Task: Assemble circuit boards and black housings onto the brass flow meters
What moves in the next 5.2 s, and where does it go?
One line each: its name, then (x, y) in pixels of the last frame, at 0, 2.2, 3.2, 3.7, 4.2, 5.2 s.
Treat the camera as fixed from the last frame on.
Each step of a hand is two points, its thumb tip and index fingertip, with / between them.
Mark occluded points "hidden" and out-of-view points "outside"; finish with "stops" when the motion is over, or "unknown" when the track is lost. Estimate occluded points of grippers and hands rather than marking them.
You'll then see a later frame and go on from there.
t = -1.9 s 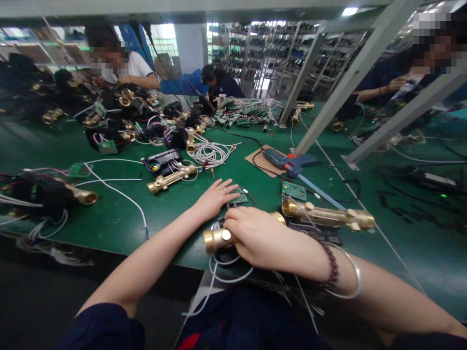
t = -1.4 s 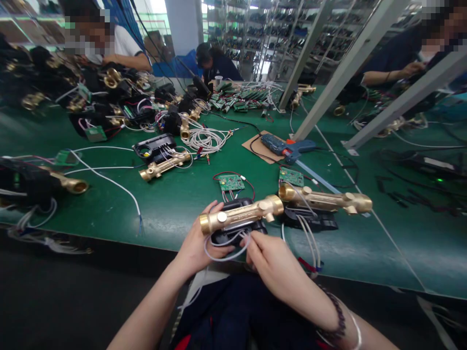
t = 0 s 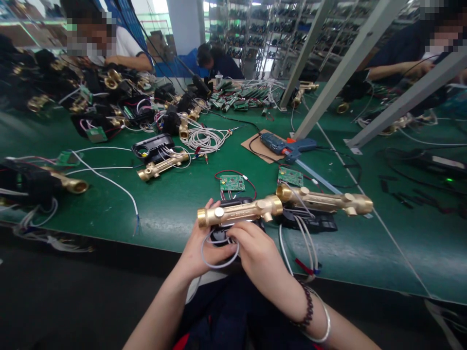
brass flow meter with black housing and circuit board: (239, 215) (263, 202) stops
brass flow meter with black housing and circuit board: (161, 157) (167, 194) (181, 219) (177, 232) (164, 229) (155, 230)
left hand: (236, 247)/(222, 207) (161, 217)/(156, 221) (167, 226)/(154, 198) (155, 214)/(157, 192) (95, 192)/(110, 214) (106, 181)/(124, 202)
right hand: (241, 238)/(226, 240) (228, 235)/(218, 227) (204, 191)/(206, 203) (201, 224)/(193, 230) (205, 226)/(197, 209) (183, 209)/(177, 208)

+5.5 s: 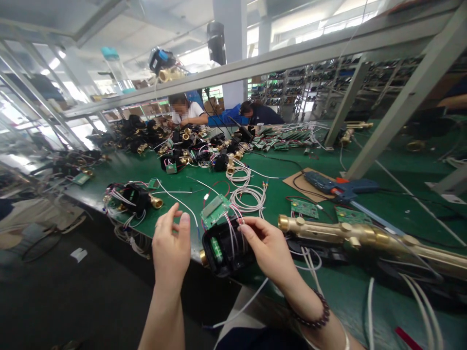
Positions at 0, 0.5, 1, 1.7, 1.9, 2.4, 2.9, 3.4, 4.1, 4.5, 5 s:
brass flow meter with black housing and circuit board: (226, 246) (227, 228) (206, 225) (196, 230) (201, 233) (209, 233) (256, 269) (290, 281) (305, 313) (305, 287) (236, 285)
left hand: (185, 215)/(186, 215) (235, 244)/(237, 239) (195, 214)/(193, 214) (177, 222)/(179, 221) (186, 229)/(187, 226) (188, 233)/(189, 230) (186, 241)/(197, 243) (215, 286)/(225, 259) (192, 278)/(194, 268) (207, 273)/(209, 275) (221, 208)/(230, 209)
right hand: (241, 226)/(236, 224) (255, 215)/(246, 207) (250, 220)/(242, 197) (235, 220)/(233, 225) (224, 225)/(230, 215) (227, 237)/(226, 235) (253, 249)/(242, 240) unknown

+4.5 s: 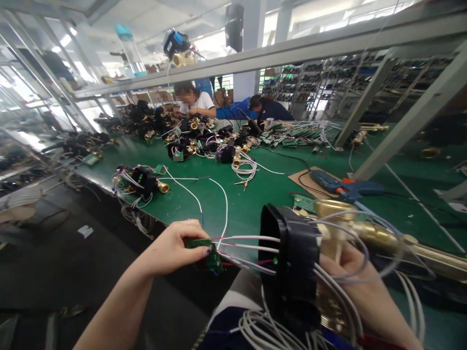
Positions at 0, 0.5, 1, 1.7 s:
brass flow meter with black housing and circuit board: (303, 267) (238, 263) (243, 228) (249, 229)
left hand: (212, 249)/(213, 252) (226, 195)/(235, 196) (245, 196)/(254, 198) (225, 234)/(226, 232)
right hand: (301, 252)/(298, 247) (254, 259)/(249, 264) (247, 222)/(244, 222) (231, 263)/(228, 267)

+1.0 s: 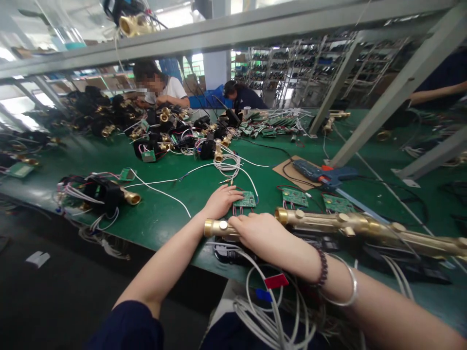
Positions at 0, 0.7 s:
left hand: (233, 198)/(242, 198) (216, 252)/(217, 246)
right hand: (240, 231)/(236, 232) (226, 282)/(224, 286)

